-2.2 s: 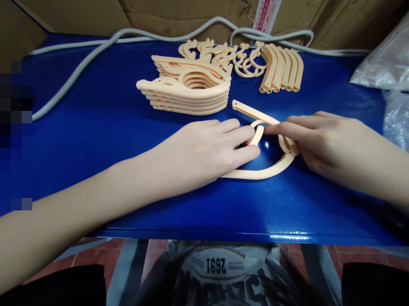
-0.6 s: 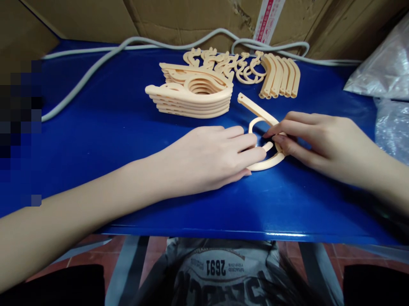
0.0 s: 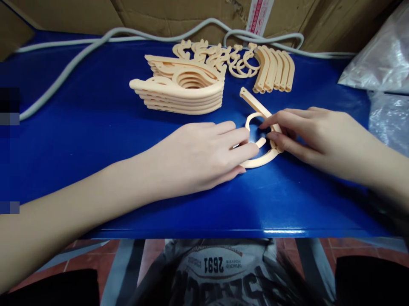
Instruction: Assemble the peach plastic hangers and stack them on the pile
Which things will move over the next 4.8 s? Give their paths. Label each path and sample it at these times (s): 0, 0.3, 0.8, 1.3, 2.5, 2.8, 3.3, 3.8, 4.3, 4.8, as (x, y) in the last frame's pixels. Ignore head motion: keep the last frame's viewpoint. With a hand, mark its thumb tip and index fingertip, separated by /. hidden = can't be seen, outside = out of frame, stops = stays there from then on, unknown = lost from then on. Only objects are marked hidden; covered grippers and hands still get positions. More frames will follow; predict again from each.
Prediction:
peach plastic folding hanger body with hook: (253, 134) (251, 136) (249, 137) (249, 137) (249, 137) (248, 139) (247, 144) (252, 154) (246, 158) (239, 162)
left hand: (240, 164)/(248, 152) (241, 163)/(248, 152) (242, 162)/(249, 152) (242, 162)/(249, 151) (239, 156)/(246, 152) (240, 159)/(243, 159) (242, 151)/(242, 155) (241, 158)/(242, 155) (241, 157)/(242, 147) (235, 151)/(242, 153)
right hand: (269, 137)/(261, 132) (268, 136)/(260, 120) (268, 138)/(258, 125) (268, 140)/(255, 134) (267, 140)/(258, 133) (268, 139)/(254, 126) (268, 146)/(251, 135) (268, 159)/(250, 138) (275, 168)/(241, 143) (260, 171)/(237, 129)

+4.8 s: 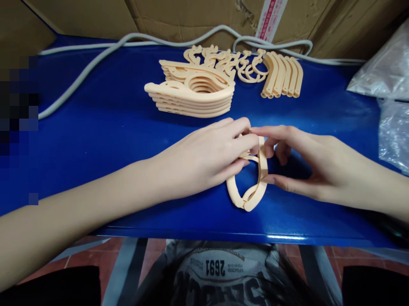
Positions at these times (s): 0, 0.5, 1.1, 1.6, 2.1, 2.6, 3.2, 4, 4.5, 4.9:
peach plastic folding hanger body with hook: (247, 166) (242, 162) (239, 157) (241, 158) (242, 158) (239, 158) (241, 157) (250, 147) stops
left hand: (243, 155)/(249, 157) (240, 149)/(248, 149) (242, 149)/(253, 151) (242, 148)/(251, 149) (251, 153)/(253, 148) (250, 152)/(252, 148) (241, 147)/(250, 152) (266, 169)/(255, 172) (267, 167)/(253, 169) (271, 169)/(255, 169)
right hand: (268, 176)/(246, 134) (270, 169)/(245, 132) (271, 170)/(247, 136) (272, 166)/(249, 141) (273, 167)/(250, 142) (271, 165)/(249, 144) (273, 164)/(263, 158) (281, 164)/(276, 161) (307, 106)/(303, 109) (249, 50)/(240, 48)

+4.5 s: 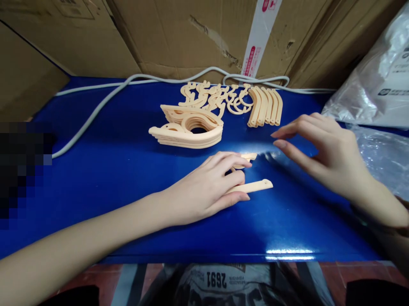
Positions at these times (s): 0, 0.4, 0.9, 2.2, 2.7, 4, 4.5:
peach plastic folding hanger body with hook: (235, 176) (236, 175) (235, 175) (236, 175) (235, 173) (231, 172) (231, 168)
peach plastic hanger arm with curved end: hidden hidden hidden (309, 33) (310, 127) (281, 177) (282, 174)
left hand: (248, 195)/(239, 195) (251, 197)/(240, 195) (250, 198)/(240, 196) (249, 195)/(239, 194) (246, 187)/(240, 191) (242, 183)/(238, 187) (243, 181)/(242, 177)
right hand: (277, 144)/(276, 143) (232, 94)/(225, 89) (221, 93)/(221, 103) (290, 57)/(297, 63) (309, 109)/(293, 118) (256, 174)/(269, 183) (256, 172)/(273, 180)

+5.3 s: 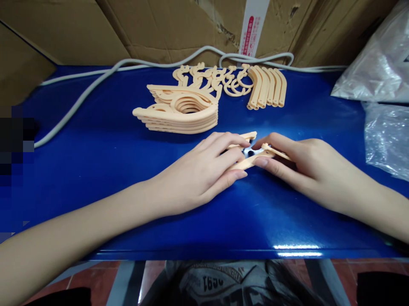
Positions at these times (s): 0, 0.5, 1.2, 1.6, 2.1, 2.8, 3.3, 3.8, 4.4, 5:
peach plastic hanger arm with curved end: (289, 158) (287, 159) (282, 169) (282, 171) (286, 161) (289, 160) (289, 161) (288, 164) (284, 167) (281, 173)
left hand: (244, 172)/(245, 169) (245, 173)/(247, 170) (245, 178)/(242, 176) (244, 177)/(240, 178) (245, 175)/(244, 173) (247, 175)/(247, 172) (246, 175)/(243, 173) (245, 173)/(242, 172) (244, 177)/(240, 175) (240, 178)/(237, 175)
right hand: (255, 161)/(260, 161) (253, 166)/(254, 158) (254, 171)/(248, 158) (253, 173)/(247, 157) (255, 170)/(265, 166) (258, 170)/(275, 169) (256, 168)/(280, 172) (257, 168)/(274, 173) (256, 171)/(272, 174) (252, 179)/(270, 177)

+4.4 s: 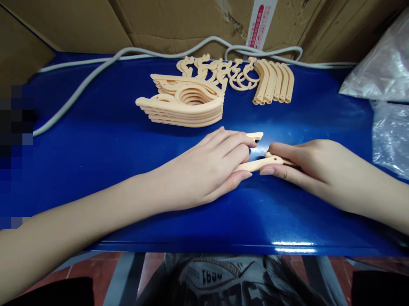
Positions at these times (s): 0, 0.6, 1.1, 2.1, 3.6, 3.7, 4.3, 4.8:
peach plastic hanger arm with curved end: (291, 163) (287, 169) (288, 171) (288, 171) (287, 175) stops
left hand: (249, 172)/(244, 170) (245, 174)/(241, 171) (244, 176)/(239, 174) (244, 176)/(240, 176) (243, 180)/(234, 181) (243, 180)/(234, 181) (243, 180)/(232, 181) (244, 180)/(239, 180)
right hand: (262, 166)/(277, 171) (258, 175)/(274, 174) (258, 178)/(277, 175) (260, 179)/(280, 180) (256, 183)/(282, 179) (257, 183)/(283, 179) (258, 183)/(281, 179) (258, 184)/(279, 180)

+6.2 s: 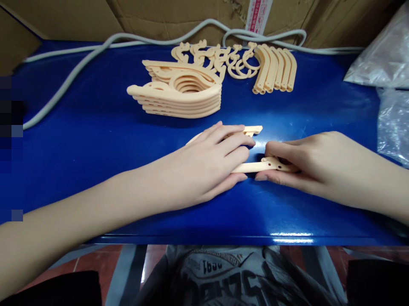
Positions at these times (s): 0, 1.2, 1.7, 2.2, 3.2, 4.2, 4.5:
peach plastic folding hanger body with hook: (232, 151) (236, 149) (234, 146) (234, 147) (241, 149) (240, 152) (239, 153)
peach plastic hanger arm with curved end: (289, 167) (297, 159) (293, 154) (282, 159) (290, 164) (301, 166) (295, 150)
left hand: (242, 174)/(239, 172) (251, 167)/(245, 169) (252, 166)/(247, 165) (251, 172)/(241, 173) (249, 173)/(244, 175) (247, 174)/(242, 177) (247, 179)/(243, 177)
right hand: (260, 175)/(278, 172) (263, 165)/(279, 165) (264, 163)/(280, 167) (263, 168)/(267, 154) (266, 176)/(294, 177) (265, 189)/(295, 175) (286, 182)/(284, 154)

